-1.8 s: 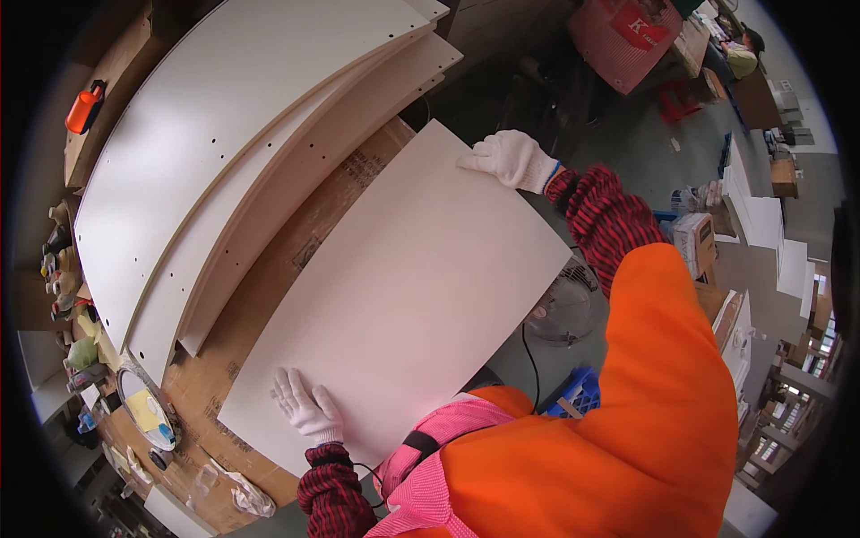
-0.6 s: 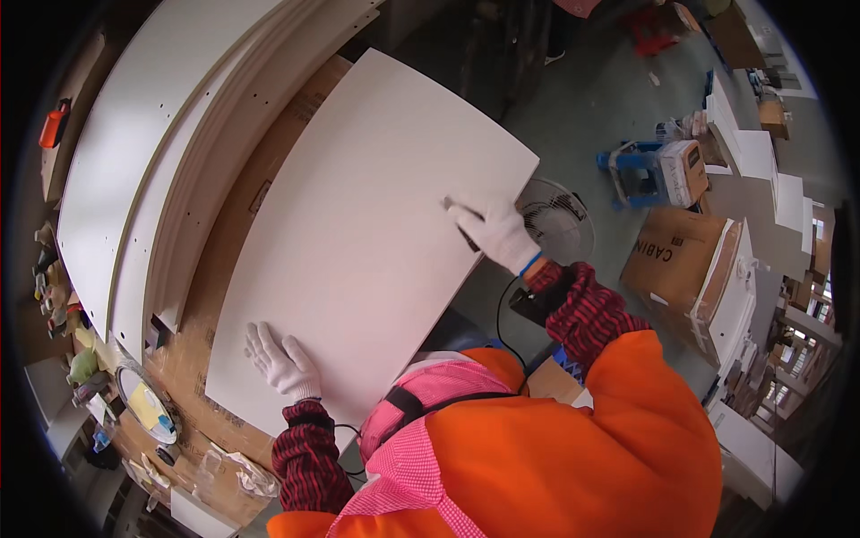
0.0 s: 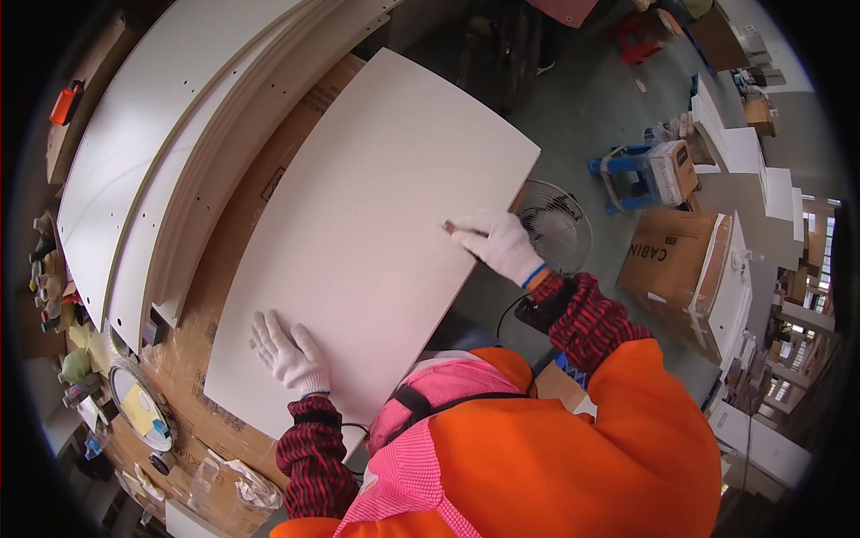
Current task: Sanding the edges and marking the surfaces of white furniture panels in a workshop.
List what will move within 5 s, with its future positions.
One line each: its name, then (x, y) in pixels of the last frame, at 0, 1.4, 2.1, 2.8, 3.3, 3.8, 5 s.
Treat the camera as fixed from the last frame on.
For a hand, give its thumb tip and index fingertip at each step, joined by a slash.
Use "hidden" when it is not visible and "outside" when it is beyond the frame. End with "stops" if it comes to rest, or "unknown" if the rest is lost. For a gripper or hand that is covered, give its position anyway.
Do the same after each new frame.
small scraper blade with dark handle: (458, 234) (472, 139) (406, 182) (406, 194) (409, 188) (288, 251) (416, 163)
left hand: (295, 329)/(268, 313) (296, 326)/(272, 311) (296, 328)/(270, 312) (288, 331)/(258, 318) (252, 420)/(235, 418) stops
right hand: (459, 237)/(458, 227) (453, 125)/(462, 132) (396, 159)/(405, 163) (394, 172)/(406, 172) (404, 166)/(415, 166) (287, 252)/(294, 245) (396, 153)/(405, 153)

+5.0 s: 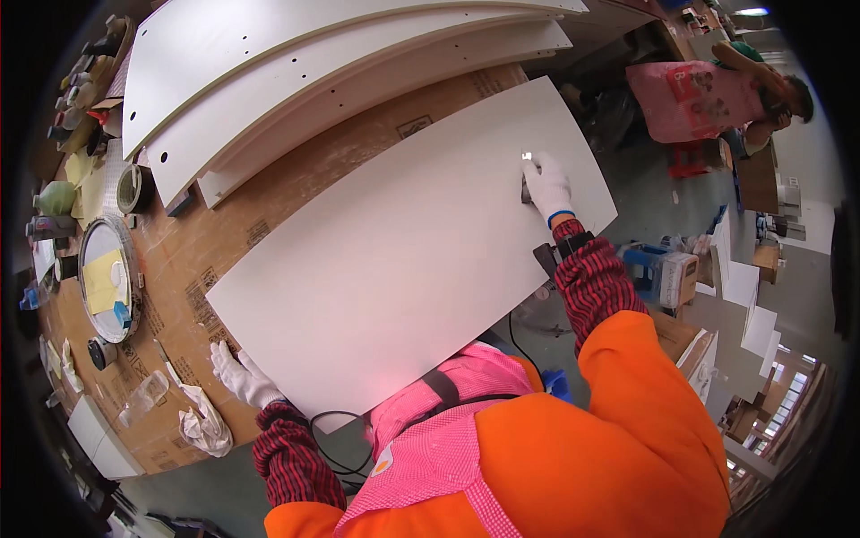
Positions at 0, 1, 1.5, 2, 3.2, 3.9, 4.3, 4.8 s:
small scraper blade with dark handle: (527, 179) (351, 212) (431, 175) (342, 226) (339, 236) (297, 289) (301, 262) (353, 224)
right hand: (518, 163)/(519, 166) (347, 211)/(355, 209) (422, 152)/(429, 150) (328, 207)/(342, 209) (319, 219)/(331, 218) (290, 289)/(299, 281) (283, 252)/(296, 245) (333, 203)/(347, 204)

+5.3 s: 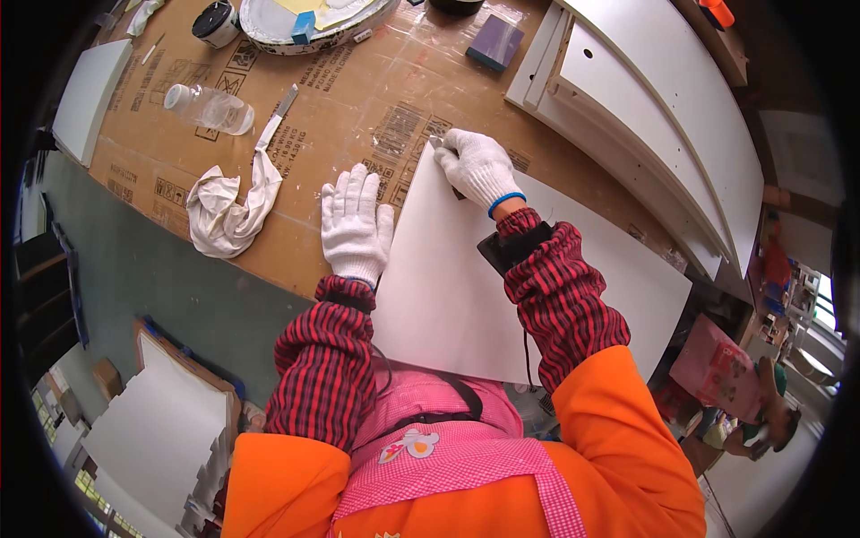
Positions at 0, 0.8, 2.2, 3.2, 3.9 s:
small scraper blade with dark handle: (443, 157) (386, 271) (455, 275) (408, 280) (565, 259)
left hand: (384, 207)/(372, 175) (355, 205)/(365, 183) (358, 229)/(357, 203) unknown
right hand: (442, 153)/(446, 153) (390, 278)/(392, 267) (448, 267)/(453, 271) (412, 286)/(419, 281) (555, 239)/(555, 246)

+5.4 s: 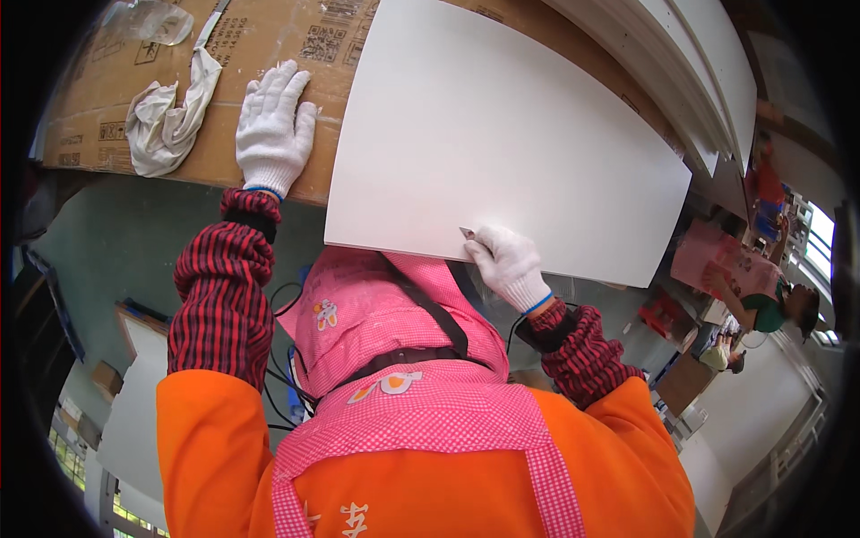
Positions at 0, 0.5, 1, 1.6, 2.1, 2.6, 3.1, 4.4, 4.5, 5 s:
small scraper blade with dark handle: (470, 238) (480, 233) (628, 273) (615, 246) (598, 242) (567, 253) hidden (632, 184) (648, 183) (676, 220)
left hand: (305, 101)/(302, 71) (300, 103)/(300, 72) (294, 105)/(295, 72) (297, 103)/(298, 70) (300, 104)/(300, 72) (295, 105)/(297, 72) (299, 104)/(300, 72) (454, 104)/(438, 59) (501, 121)/(498, 73) (572, 122)/(579, 84)
right hand: (472, 242)/(476, 242) (479, 241)/(481, 233) (629, 258)/(626, 261) (611, 234)/(606, 235) (598, 226)/(595, 230) (566, 245)/(564, 247) (378, 206)/(376, 201) (634, 155)/(612, 136) (656, 162)/(639, 141) (694, 213)/(686, 209)

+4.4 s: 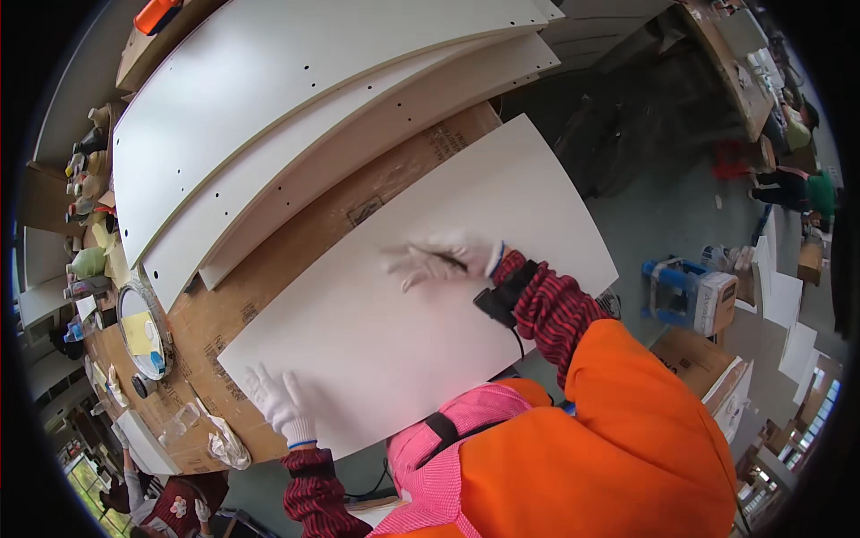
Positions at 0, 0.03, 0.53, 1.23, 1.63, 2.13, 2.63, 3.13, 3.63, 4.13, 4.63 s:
white furniture panel: (430, 296) (430, 296) (430, 296) (398, 315) (353, 299) (283, 263) (341, 271) (376, 307) (376, 315) (359, 341) (358, 345)
small scraper blade with dark handle: (446, 258) (468, 224) (588, 149) (538, 196) hidden hidden hidden hidden hidden (378, 399) (376, 395)
left hand: (289, 381)/(259, 372) (311, 364)/(279, 346) (348, 292)/(317, 266) (235, 404)/(258, 415) (199, 424)/(215, 416) (174, 434)/(173, 418) (206, 435)/(220, 426) (266, 476)/(273, 459) (298, 436)/(316, 429) stops
right hand: (406, 249)/(379, 258) (446, 199)/(413, 207) (592, 120)/(587, 119) (537, 171)/(544, 174) (601, 120)/(610, 102) (654, 136)/(658, 138) (638, 176)/(640, 182) (643, 206)/(641, 214) (570, 281)/(557, 278) (373, 402)/(381, 395) (374, 399)/(381, 391)

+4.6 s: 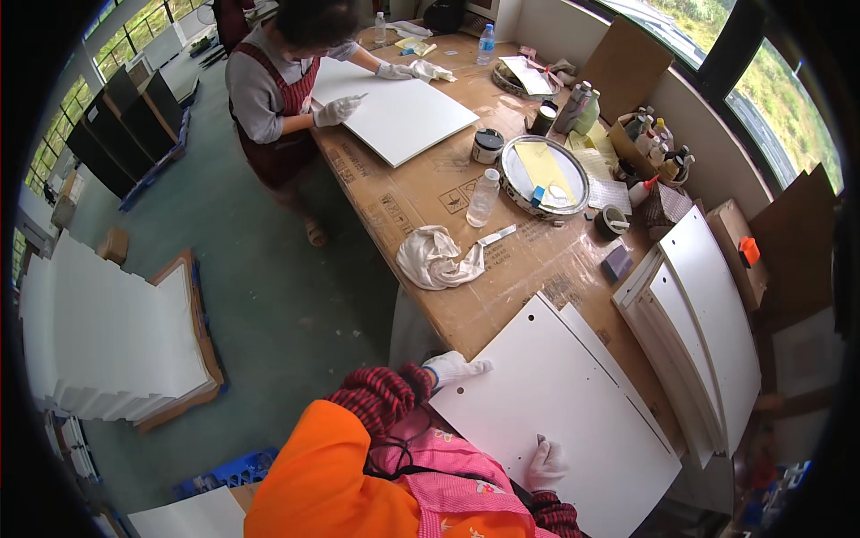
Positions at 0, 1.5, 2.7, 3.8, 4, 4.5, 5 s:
white furniture panel: (558, 417) (566, 418) (564, 416) (570, 438) stops
small scraper blade with dark handle: (543, 444) (546, 439) (547, 439) (508, 399) (504, 406) (534, 323) (538, 331)
purple sanding block: (617, 262) (617, 262) (617, 262) (617, 262) (615, 256) (402, 195) (357, 150)
left hand: (489, 365)/(461, 374) (491, 363)/(463, 374) (489, 360)/(464, 375) (621, 278)/(609, 253) (610, 273)/(605, 240) (400, 200)/(398, 177) (358, 167)/(355, 135)
right hand: (544, 444)/(543, 446) (549, 440)/(547, 447) (550, 439)/(548, 447) (510, 395)/(510, 399) (504, 402)/(506, 406) (527, 315)/(529, 316) (535, 324)/(538, 329)

